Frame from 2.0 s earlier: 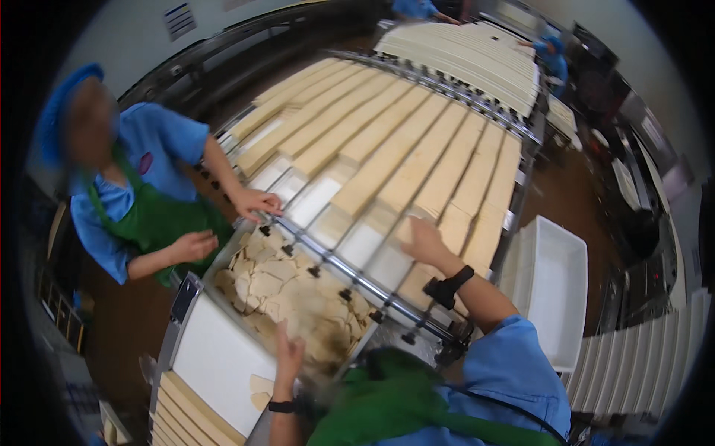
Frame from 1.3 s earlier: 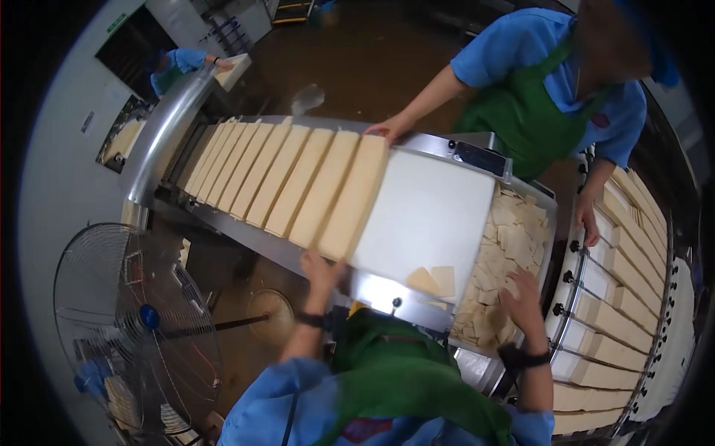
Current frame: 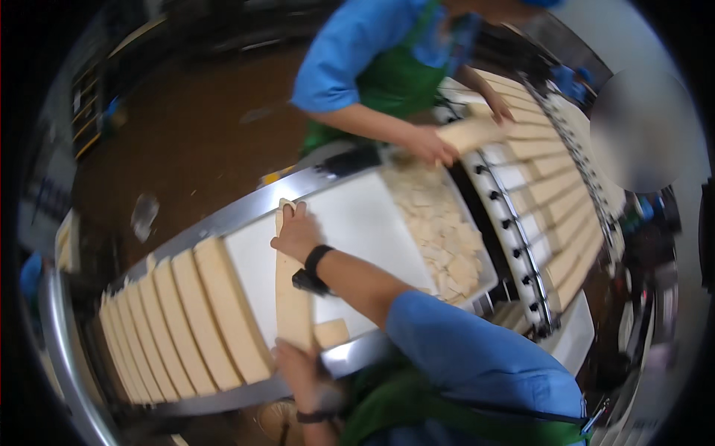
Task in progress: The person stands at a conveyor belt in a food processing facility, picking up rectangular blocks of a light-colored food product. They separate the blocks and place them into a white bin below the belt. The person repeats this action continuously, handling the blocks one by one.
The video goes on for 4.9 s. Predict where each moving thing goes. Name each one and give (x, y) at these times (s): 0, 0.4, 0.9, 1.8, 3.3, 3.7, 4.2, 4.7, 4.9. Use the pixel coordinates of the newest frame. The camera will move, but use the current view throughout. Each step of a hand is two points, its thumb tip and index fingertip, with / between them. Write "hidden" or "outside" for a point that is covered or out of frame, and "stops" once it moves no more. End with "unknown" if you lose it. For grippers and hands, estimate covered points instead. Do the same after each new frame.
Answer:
long beige block of stacked slices: (294, 284) (392, 252) (481, 177) (518, 174) (517, 173) hidden hidden hidden hidden
long beige block of stacked slices: hidden hidden hidden hidden hidden (231, 308) (231, 305) (267, 297) (334, 263)
left hand: (314, 346)/(281, 340) (373, 303)/(350, 280) (468, 199)/(468, 172) (461, 183)/(461, 164) (395, 304)/(405, 288) (271, 352)/(246, 358) (284, 350)/(248, 360) (298, 349)/(262, 345) (340, 333)/(305, 320)
right hand: (279, 239)/(292, 213) (408, 207)/(436, 193) (509, 165)/(512, 173) (486, 178)/(496, 169) (538, 310)/(556, 293) (456, 299)/(456, 293) (230, 273)/(229, 239) (260, 248)/(273, 216) (331, 218)/(358, 192)

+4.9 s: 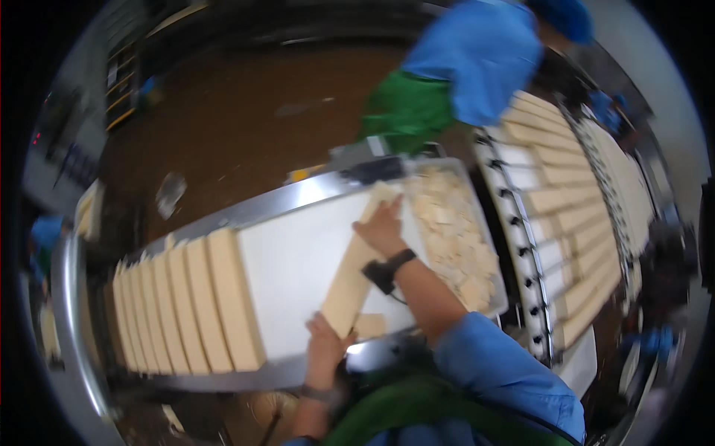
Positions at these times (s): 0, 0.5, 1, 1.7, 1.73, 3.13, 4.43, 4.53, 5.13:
long beige block of stacked slices: (355, 268) (531, 281) (554, 287) (581, 277) (582, 278) hidden hidden hidden hidden
long beige block of stacked slices: hidden hidden hidden hidden hidden (265, 325) (281, 279) (325, 273) (545, 261)
left hand: (353, 335)/(321, 318) (474, 309)/(480, 277) (515, 316)/(526, 290) (527, 302)/(537, 281) (526, 301)/(536, 281) (423, 294)/(427, 282) (302, 340)/(266, 328) (327, 340)/(294, 320) (485, 288)/(485, 253)
right hand: (357, 224)/(385, 202) (547, 261)/(555, 266) (557, 260)/(557, 264) (542, 276)/(546, 267) (539, 279)/(547, 270) (524, 307)/(527, 281) (279, 241)/(298, 216) (317, 230)/(342, 207) (546, 240)/(554, 248)

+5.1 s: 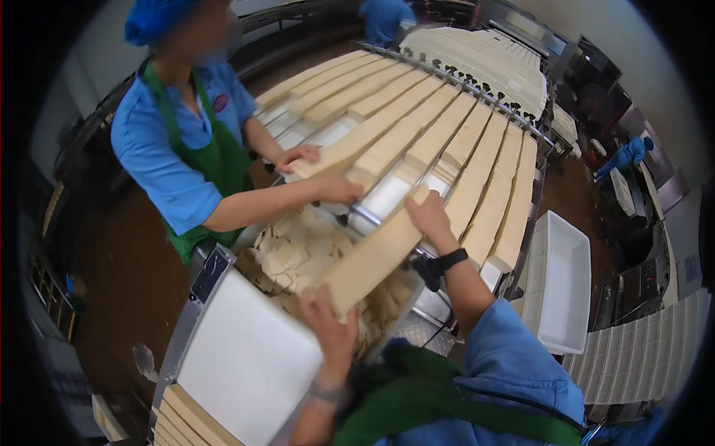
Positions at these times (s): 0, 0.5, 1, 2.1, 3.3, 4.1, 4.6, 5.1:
long beige block of stacked slices: (372, 256) (425, 205) (452, 174) hidden hidden hidden hidden hidden
long beige block of stacked slices: (201, 419) (201, 419) (201, 419) (211, 410) (299, 302) (369, 209) (393, 188) (398, 186)
left hand: (351, 310)/(320, 286) (391, 271)/(370, 239) (384, 249)/(376, 225) (265, 434)/outside (294, 357)/(264, 344) (343, 252)/(329, 230) (322, 278)/(303, 258) (306, 366)/(292, 355)
right hand: (406, 199)/(428, 194) (427, 176)/(432, 176) (401, 213)/(394, 209) (253, 347)/(237, 335) (308, 254)/(337, 225) (400, 172)/(409, 165) (348, 233)/(365, 198) (441, 251)/(448, 217)

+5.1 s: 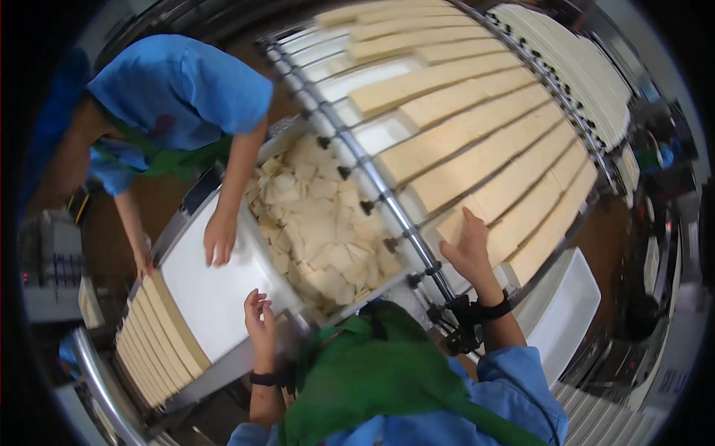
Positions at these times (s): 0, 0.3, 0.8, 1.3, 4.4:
left hand: (267, 304)/(257, 288) (277, 323)/(266, 311) (291, 385)/(279, 378) (366, 423)/(368, 421) outside
right hand: (444, 241)/(467, 208) (440, 223)/(456, 197) (397, 223)/(410, 189) (284, 349)/(278, 336) outside

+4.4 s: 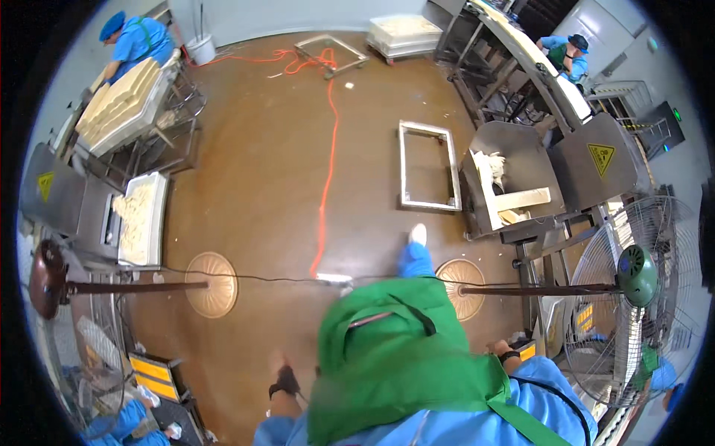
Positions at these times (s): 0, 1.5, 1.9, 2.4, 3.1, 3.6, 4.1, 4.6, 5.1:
left hand: (286, 354)/(288, 360) (275, 219)/(274, 222) (259, 239)/(252, 245) (274, 233)/(269, 236) (336, 223)/(333, 224) (375, 271)/(372, 271) (430, 303)/(430, 302) (476, 368)/(474, 365) (515, 405)/(514, 402)
right hand: (459, 327)/(463, 321) (389, 397)/(389, 399) (385, 387)/(383, 390) (375, 402)/(370, 405) (331, 415)/(323, 416) (297, 417)/(289, 415) (294, 420)/(286, 417) outside/(344, 443) outside

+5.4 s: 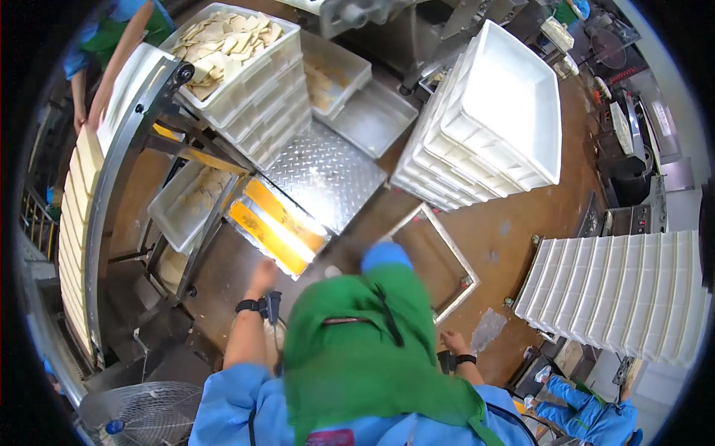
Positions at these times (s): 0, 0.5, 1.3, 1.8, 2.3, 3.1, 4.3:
long beige block of stacked slices: hidden hidden (87, 172) (87, 172) (87, 172) (91, 169) outside
left hand: (275, 264)/(274, 260) (267, 279)/(265, 276) (147, 131)/(139, 122) (152, 111)/(136, 112) (154, 107)/(137, 109) (110, 188)/(102, 209) (256, 18)/(272, 2)
right hand: (439, 332)/(440, 335) (425, 306)/(426, 306) (291, 111)/(290, 102) (216, 67)/(220, 58) (188, 56)/(186, 49) (79, 163)/(82, 148) outside

